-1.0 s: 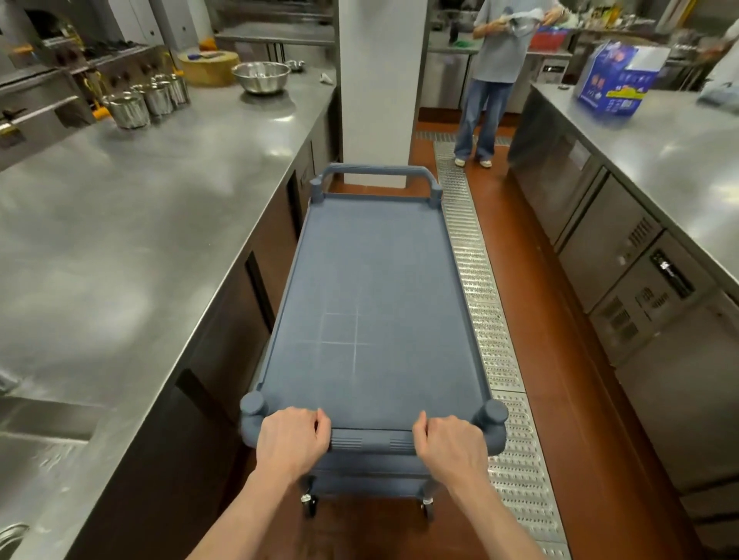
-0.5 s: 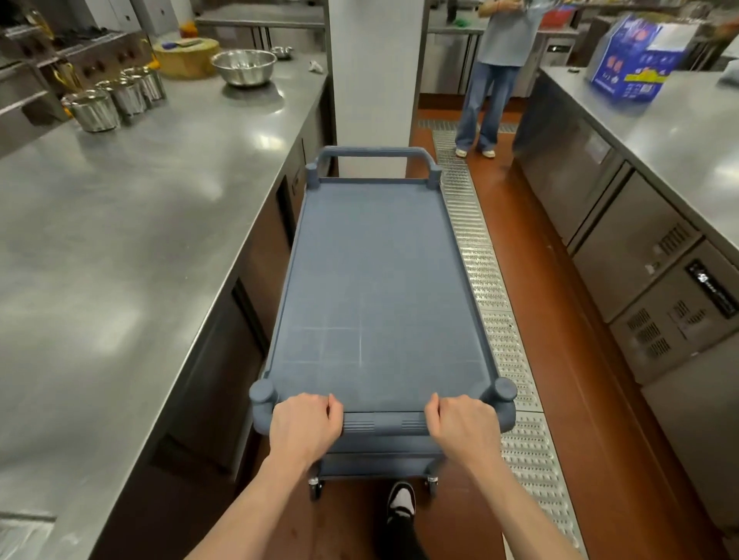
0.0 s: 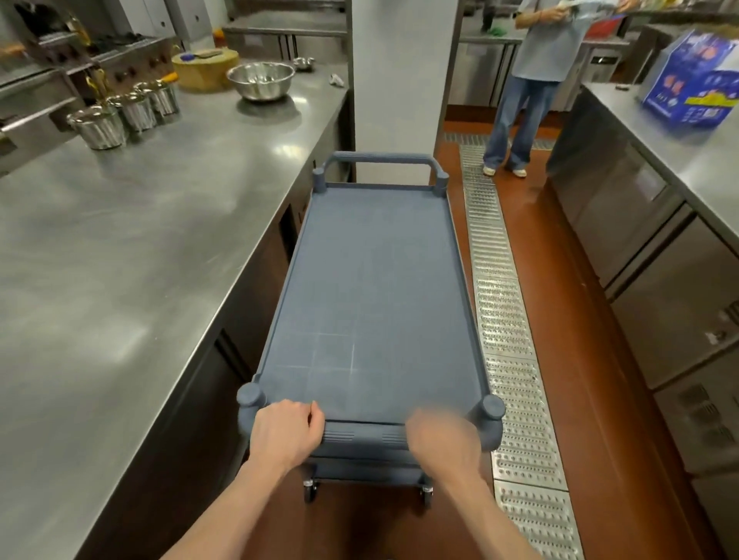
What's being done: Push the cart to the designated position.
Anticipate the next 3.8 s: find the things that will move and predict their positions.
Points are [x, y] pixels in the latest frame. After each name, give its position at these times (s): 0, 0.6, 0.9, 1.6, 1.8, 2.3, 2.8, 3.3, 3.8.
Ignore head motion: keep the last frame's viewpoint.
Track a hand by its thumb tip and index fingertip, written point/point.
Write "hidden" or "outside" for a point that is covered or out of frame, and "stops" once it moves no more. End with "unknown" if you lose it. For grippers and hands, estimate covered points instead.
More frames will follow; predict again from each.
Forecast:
blue-gray utility cart: [374, 296] [369, 214] [363, 183] [370, 143] [374, 135] [376, 114] [369, 100] [366, 92] [364, 90]
left hand: [314, 409]/[298, 440] [325, 296]/[315, 310] [326, 248]/[317, 262] [334, 195]/[325, 207] [337, 186]/[328, 199] [340, 158]/[334, 168] [339, 142]/[331, 150] [339, 131]/[331, 137] [341, 122]/[342, 123]
right hand: [421, 414]/[435, 450] [407, 295]/[416, 319] [396, 254]/[406, 276] [391, 197]/[398, 213] [393, 184]/[400, 199] [393, 158]/[398, 173] [384, 140]/[388, 153] [380, 131]/[385, 144] [377, 121]/[379, 131]

